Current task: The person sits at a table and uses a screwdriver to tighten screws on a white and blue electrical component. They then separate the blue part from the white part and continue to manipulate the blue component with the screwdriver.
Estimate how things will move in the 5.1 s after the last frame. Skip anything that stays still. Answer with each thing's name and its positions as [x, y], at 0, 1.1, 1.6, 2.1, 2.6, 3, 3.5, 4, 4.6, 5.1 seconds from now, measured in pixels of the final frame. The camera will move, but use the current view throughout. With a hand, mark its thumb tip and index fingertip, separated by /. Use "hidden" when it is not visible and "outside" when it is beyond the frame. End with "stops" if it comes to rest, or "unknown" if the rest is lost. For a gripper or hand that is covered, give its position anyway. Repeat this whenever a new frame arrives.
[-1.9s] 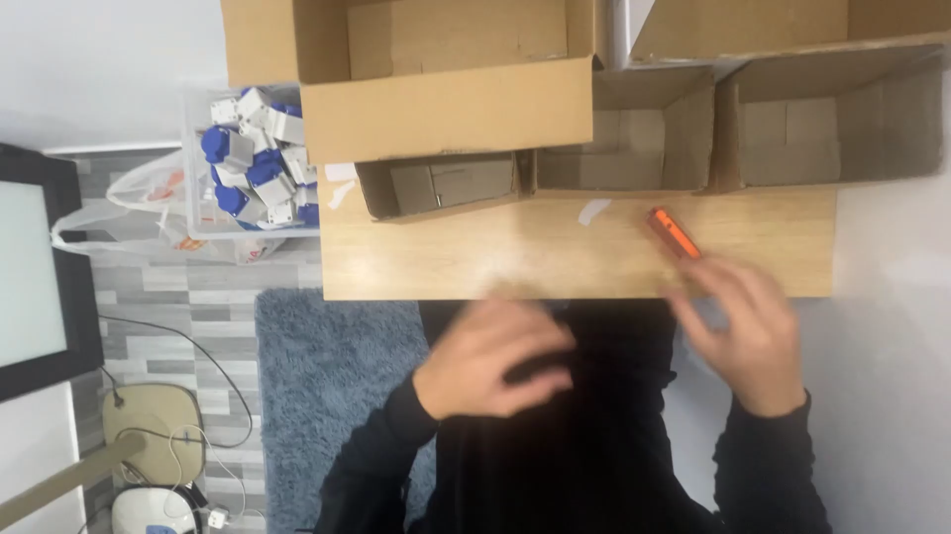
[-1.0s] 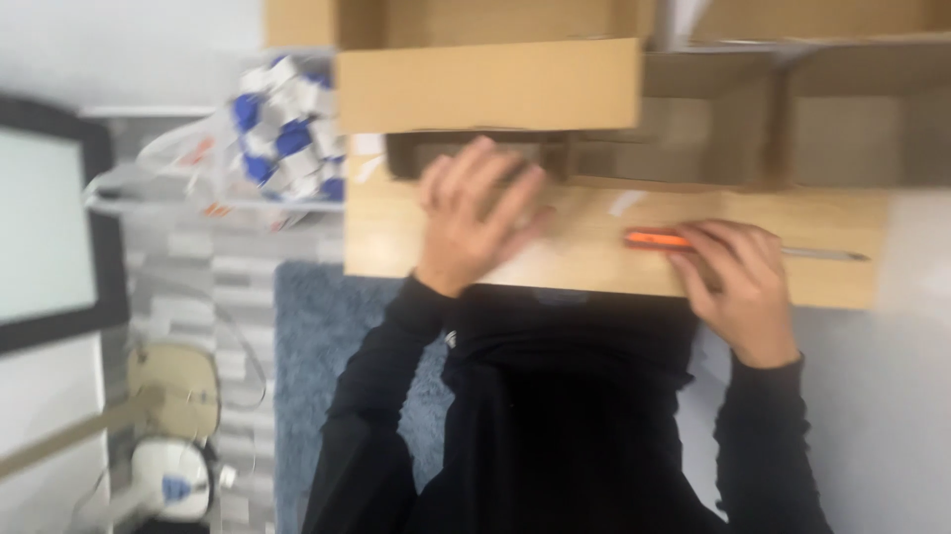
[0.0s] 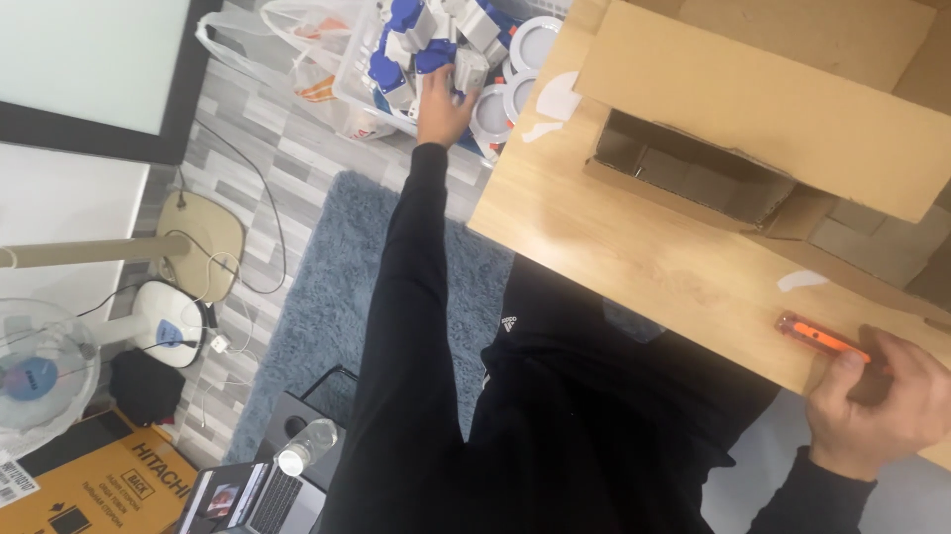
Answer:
orange-handled screwdriver: [877, 365] [908, 370] [923, 376] stops
white and blue electrical socket: [437, 62] [448, 87] [552, 265] [753, 349] [764, 340] [764, 335] [766, 335] [763, 331] stops
small round white cap: hidden hidden hidden [717, 343] [724, 324] [733, 326] [735, 324] [737, 323] [732, 321] [728, 320]
left hand: [476, 89]/[452, 66] [480, 100]/[435, 73] [544, 266]/[550, 222] [780, 379]/[767, 308] [758, 342]/[792, 335] [766, 347]/[785, 330] [764, 346]/[779, 341] [772, 356]/[783, 324] [765, 367]/[783, 334] [762, 349]/[782, 327]
right hand: [869, 348]/[878, 336] [865, 341]/[867, 331] [855, 368]/[872, 357] [724, 365]/[788, 334] [738, 353]/[794, 317] [737, 349]/[795, 315] [736, 348]/[795, 317] [731, 345]/[790, 315] stops

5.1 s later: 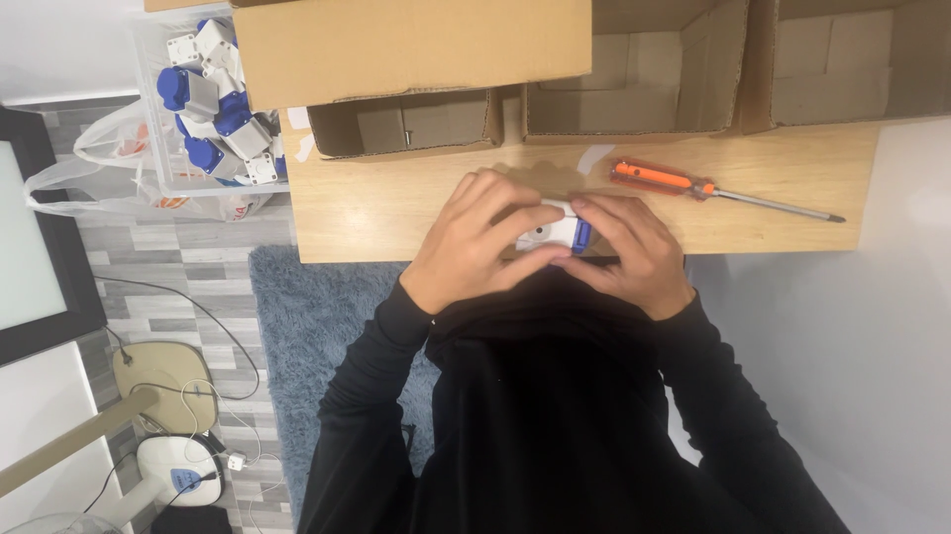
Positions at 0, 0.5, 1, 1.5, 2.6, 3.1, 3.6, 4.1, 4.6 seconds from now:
orange-handled screwdriver: [715, 191] [715, 191] [715, 191] [715, 191] [724, 192] [732, 224] [835, 282] [738, 257] [727, 256]
small round white cap: [538, 230] [536, 229] [542, 210] [548, 188] [626, 84] stops
left hand: [560, 245]/[561, 217] [560, 243]/[559, 214] [549, 241]/[561, 224] [560, 205]/[552, 201] [588, 264]/[574, 216] [585, 239]/[567, 193] [589, 235]/[580, 194] stops
right hand: [550, 253]/[573, 199] [550, 252]/[572, 200] [549, 252]/[573, 199] [548, 253]/[573, 199] [648, 217]/[683, 174] [683, 221]/[699, 208] [926, 329]/[909, 307] [824, 264]/[859, 256] [822, 259]/[830, 255]

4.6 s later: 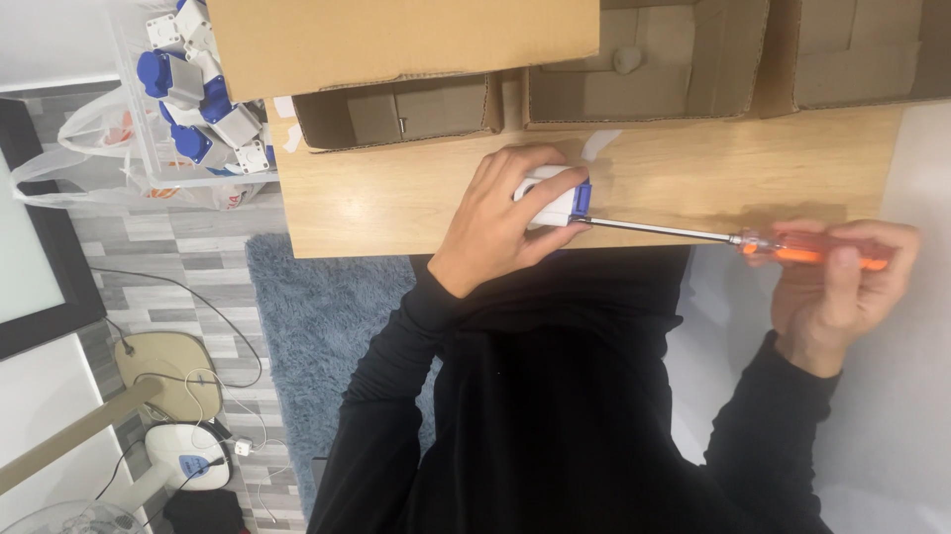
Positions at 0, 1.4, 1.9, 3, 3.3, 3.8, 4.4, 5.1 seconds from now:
orange-handled screwdriver: [736, 240] [716, 243] stops
right hand: [838, 243]/[845, 238] [760, 269]/[783, 244] [770, 250]/[770, 241] [765, 261]/[763, 225] [757, 253]/[768, 240] [778, 235]/[759, 245] [784, 228]/[756, 240] [779, 230]/[767, 245]

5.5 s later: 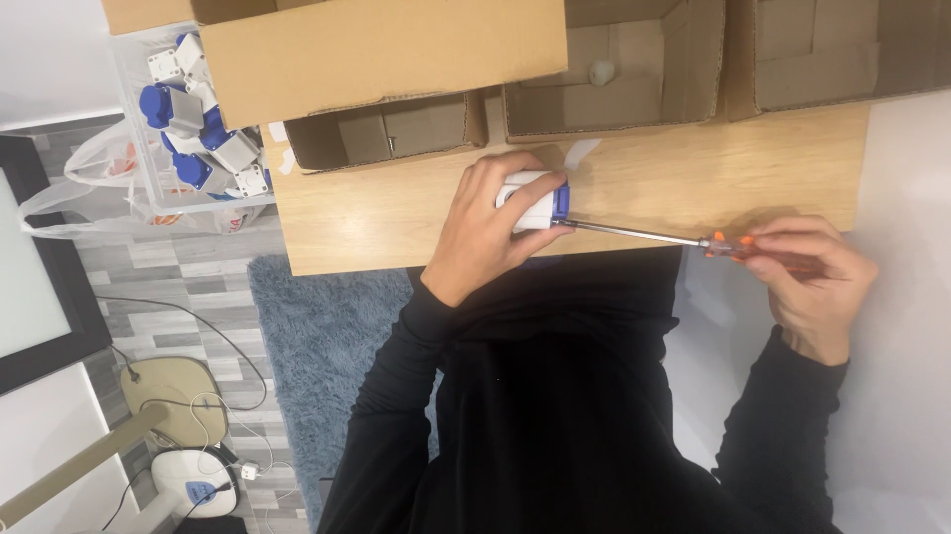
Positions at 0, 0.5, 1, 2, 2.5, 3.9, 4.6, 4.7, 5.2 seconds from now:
orange-handled screwdriver: [700, 242] [696, 247] [694, 252] [699, 246] [698, 248] [727, 252] [746, 244] [747, 241] [738, 240]
small metal screw: [559, 221] [559, 221] [560, 224] [559, 223] [558, 222] [404, 150] hidden hidden hidden
left hand: [573, 227]/[557, 177] [572, 225]/[559, 176] [572, 227]/[557, 178] [574, 226]/[558, 177] [572, 225]/[557, 177] [410, 146]/[396, 150] [574, 242]/[547, 182] [576, 238]/[547, 176] [575, 244]/[557, 199]
right hand: [744, 257]/[759, 241] [749, 247]/[745, 240] [752, 244]/[737, 247] [736, 270]/[756, 254] [752, 265]/[755, 253] [790, 277]/[799, 276] [817, 263]/[834, 245] [830, 249]/[844, 241] [829, 244]/[842, 239]

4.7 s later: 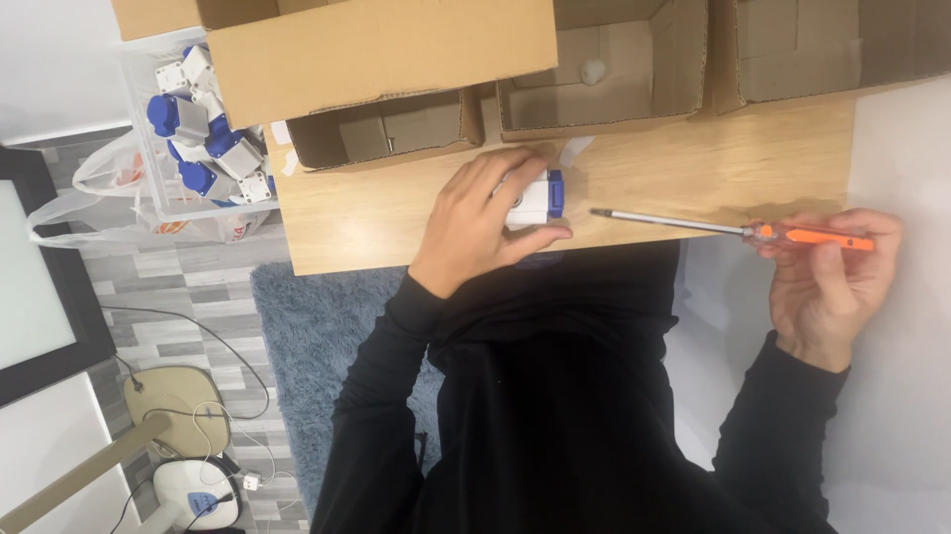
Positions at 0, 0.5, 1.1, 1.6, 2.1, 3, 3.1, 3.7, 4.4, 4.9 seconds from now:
orange-handled screwdriver: [741, 231] [732, 231] [713, 228] [705, 226] [701, 233] [694, 240] stops
left hand: [571, 228]/[542, 167] [570, 234]/[551, 189] [569, 230]/[558, 187] [568, 225]/[561, 190] stops
right hand: [822, 236]/[837, 228] [821, 230]/[834, 226] [797, 227]/[812, 223] [787, 223]/[803, 218] [769, 237]/[781, 228] [766, 223]/[750, 239] [758, 232]/[755, 236] [756, 224]/[743, 243] [754, 223]/[737, 236] [746, 249]/[744, 223]

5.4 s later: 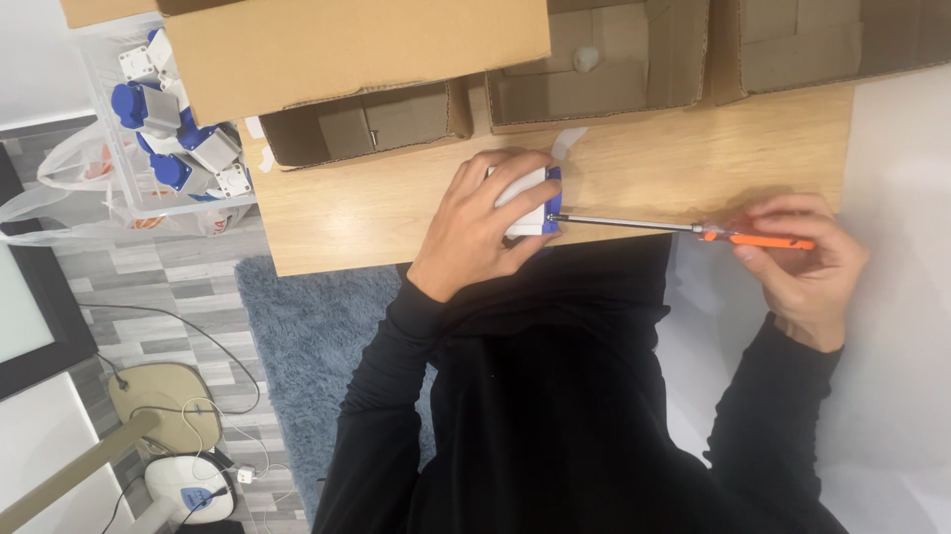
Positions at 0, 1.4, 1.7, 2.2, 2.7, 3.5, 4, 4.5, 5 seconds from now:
right hand: [736, 248]/[756, 225] [762, 227]/[740, 218] [744, 242]/[756, 231] [750, 240]/[756, 233] [755, 236]/[749, 230] [741, 249]/[758, 235] [750, 245]/[756, 233] [748, 249]/[749, 234] [751, 257]/[767, 246]

